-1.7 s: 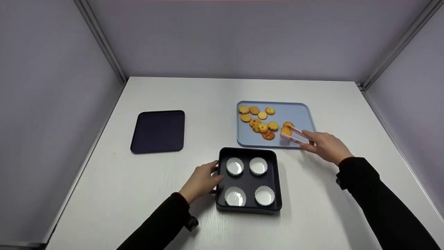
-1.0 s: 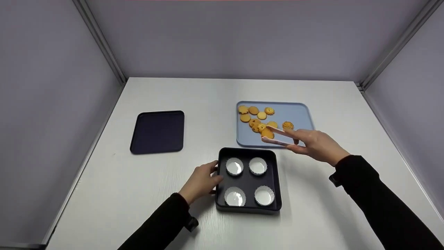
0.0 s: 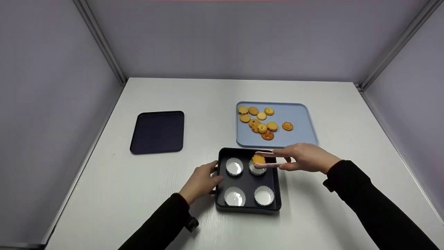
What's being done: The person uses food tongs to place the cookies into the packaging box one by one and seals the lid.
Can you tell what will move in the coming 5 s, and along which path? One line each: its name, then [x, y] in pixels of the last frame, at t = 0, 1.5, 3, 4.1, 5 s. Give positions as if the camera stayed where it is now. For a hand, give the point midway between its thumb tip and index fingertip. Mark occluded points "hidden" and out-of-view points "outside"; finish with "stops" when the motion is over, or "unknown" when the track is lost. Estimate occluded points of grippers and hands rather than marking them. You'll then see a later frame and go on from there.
pink food tongs: [276, 160] [279, 143] [302, 133] [295, 134] [286, 131]
swirl cookie: [287, 126] [287, 126] [287, 126] [284, 127] [271, 124]
right hand: [276, 162] [281, 146] [302, 135] [296, 135] [288, 134]

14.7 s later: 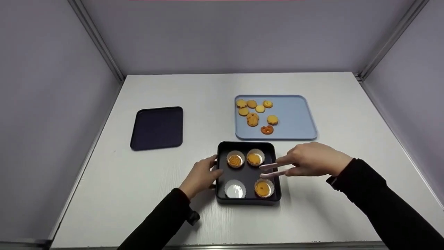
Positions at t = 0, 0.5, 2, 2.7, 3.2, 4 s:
pink food tongs: [279, 169] [279, 171] [284, 124] [283, 125] [283, 125] [274, 121]
round scalloped cookie: [273, 119] [273, 119] [273, 119] [273, 119] [273, 119] [260, 114]
right hand: [284, 172] [283, 173] [284, 126] [283, 127] [283, 128] [275, 124]

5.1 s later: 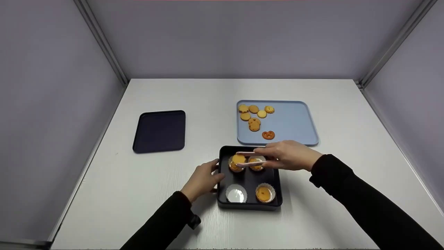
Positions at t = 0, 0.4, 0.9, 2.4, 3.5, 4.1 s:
pink food tongs: [256, 159] [252, 172] [252, 183] [251, 184] [258, 173] [264, 158]
round scalloped cookie: [239, 159] [235, 176] [236, 188] [237, 189] stops
right hand: [257, 160] [255, 174] [253, 183] [253, 184] [260, 175] [266, 160]

